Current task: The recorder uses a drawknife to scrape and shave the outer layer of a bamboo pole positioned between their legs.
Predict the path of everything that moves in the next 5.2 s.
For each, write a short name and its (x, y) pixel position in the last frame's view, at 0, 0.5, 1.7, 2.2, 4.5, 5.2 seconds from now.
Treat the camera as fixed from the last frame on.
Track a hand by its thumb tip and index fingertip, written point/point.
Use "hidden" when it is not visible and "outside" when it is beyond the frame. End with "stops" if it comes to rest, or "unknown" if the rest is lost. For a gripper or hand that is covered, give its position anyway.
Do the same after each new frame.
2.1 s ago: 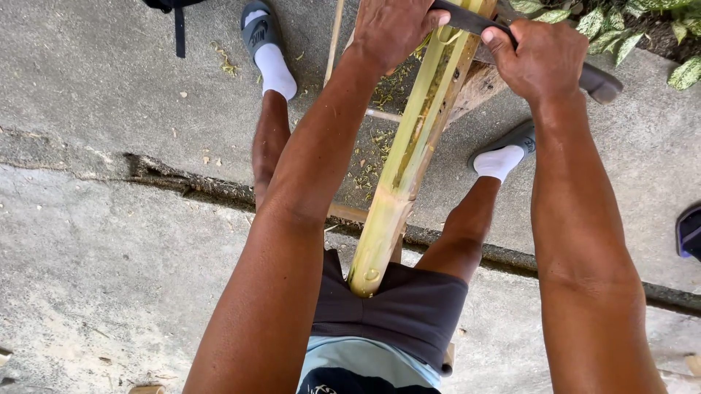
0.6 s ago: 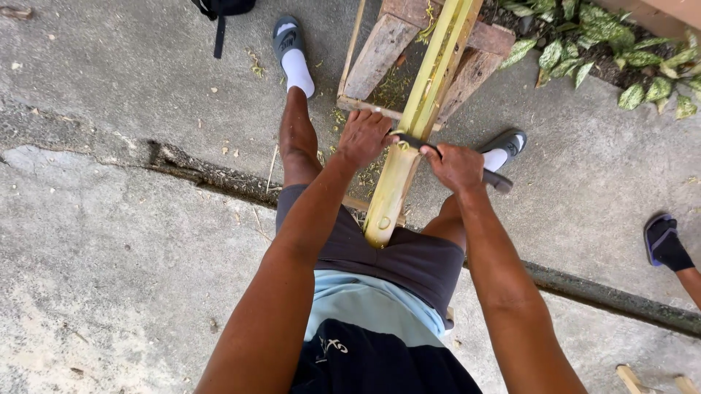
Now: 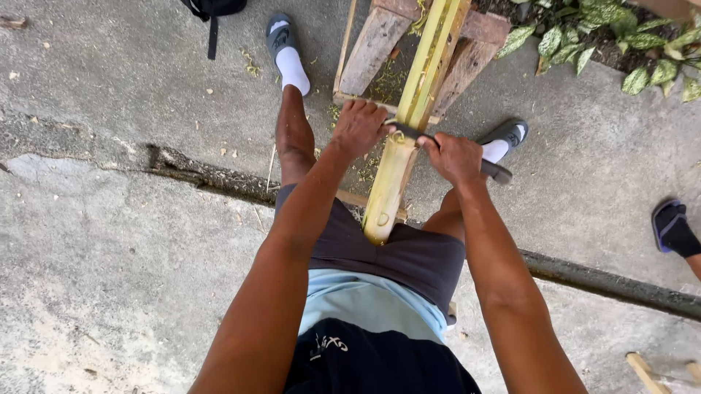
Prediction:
long dark machete-style knife: (429, 139) (426, 148) (426, 154) (427, 136) outside (459, 49)
left hand: (393, 132)/(381, 121) (397, 135)/(385, 125) (391, 157)/(366, 137) (396, 139)/(368, 129) unknown
right hand: (419, 140)/(439, 153) (418, 149)/(435, 161) (414, 160)/(434, 157) (420, 144)/(440, 143) outside (450, 56)/(470, 67)

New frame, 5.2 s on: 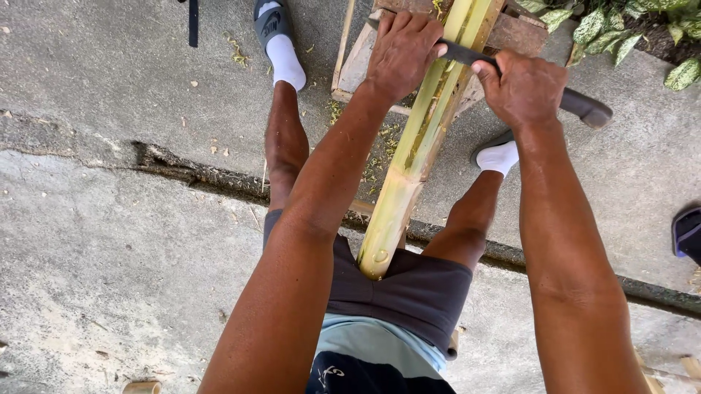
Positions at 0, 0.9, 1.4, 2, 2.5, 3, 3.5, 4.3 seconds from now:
long dark machete-style knife: (487, 62) (452, 156) (475, 110) (499, 50) outside (518, 11) (503, 40) (478, 87)
left hand: (446, 48)/(437, 38) (410, 145)/(408, 136) (432, 91)/(423, 85) unknown
right hand: (475, 69)/(498, 81) (440, 158)/(464, 166) (478, 105)/(486, 126) unknown

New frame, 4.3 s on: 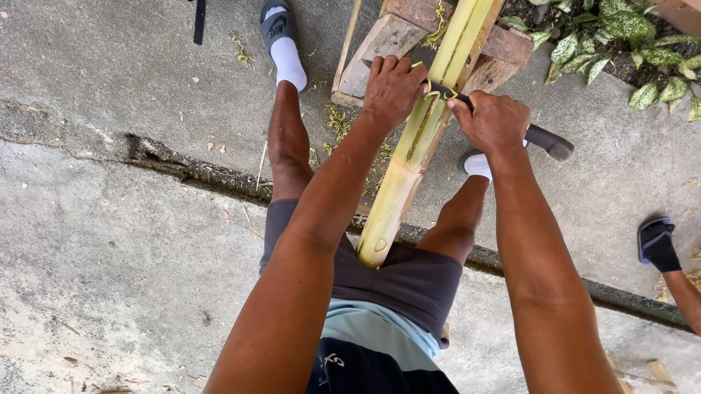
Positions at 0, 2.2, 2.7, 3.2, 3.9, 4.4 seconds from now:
long dark machete-style knife: (464, 101) hidden hidden (495, 5) (473, 75) (462, 103)

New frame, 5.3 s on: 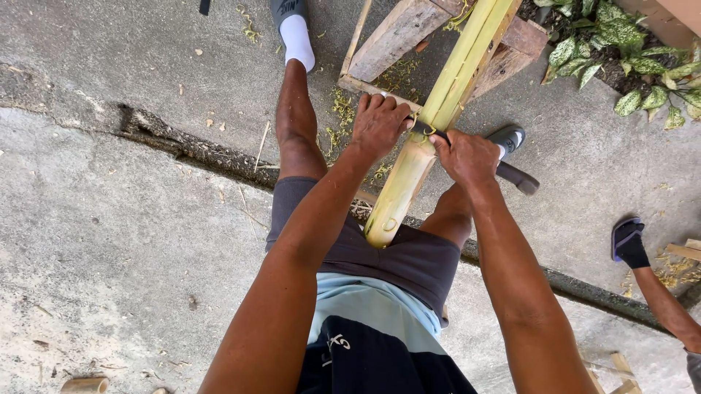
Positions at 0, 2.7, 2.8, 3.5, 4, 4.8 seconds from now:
long dark machete-style knife: (444, 137) hidden hidden hidden outside outside

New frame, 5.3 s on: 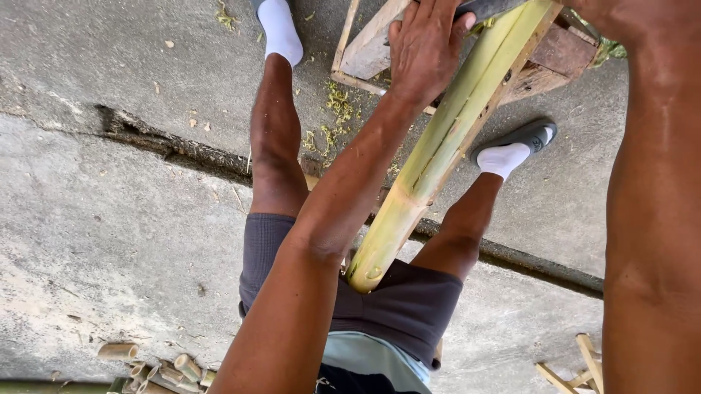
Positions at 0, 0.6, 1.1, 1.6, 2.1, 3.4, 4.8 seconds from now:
long dark machete-style knife: (498, 4) (525, 10) (549, 23) (552, 48) (543, 73) (493, 138) (532, 76)
left hand: (469, 17)/outside (466, 31)/(460, 14) (461, 44)/(451, 30) (458, 60)/(451, 45) (451, 79)/(443, 70) (420, 136)/(413, 130) (445, 70)/(437, 62)

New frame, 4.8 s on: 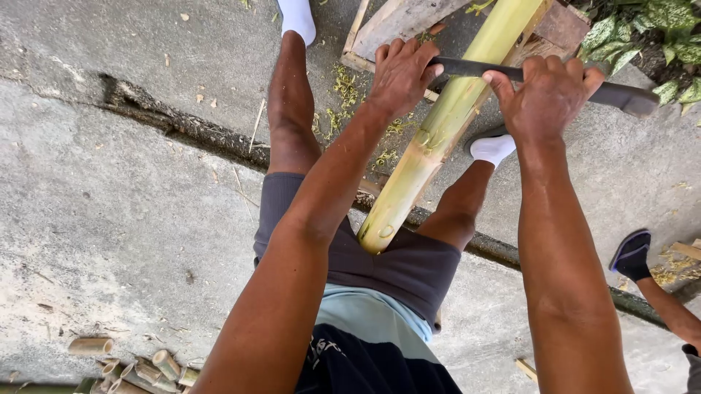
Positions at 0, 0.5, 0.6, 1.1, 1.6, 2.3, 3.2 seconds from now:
long dark machete-style knife: (515, 74) (500, 101) (498, 106) (481, 131) (472, 144) (546, 11) (474, 168)
left hand: (442, 67)/(435, 61) (429, 92)/(425, 90) (426, 97)/(423, 95) (416, 122)/(412, 115) (406, 134)/(402, 130) (462, 11)/outside (420, 151)/(416, 139)
right hand: (494, 87)/(525, 83) (473, 108)/(507, 112) (471, 111)/(505, 117) (458, 134)/(491, 140) (448, 142)/(481, 145) (526, 30)/(570, 0) (454, 166)/(479, 170)

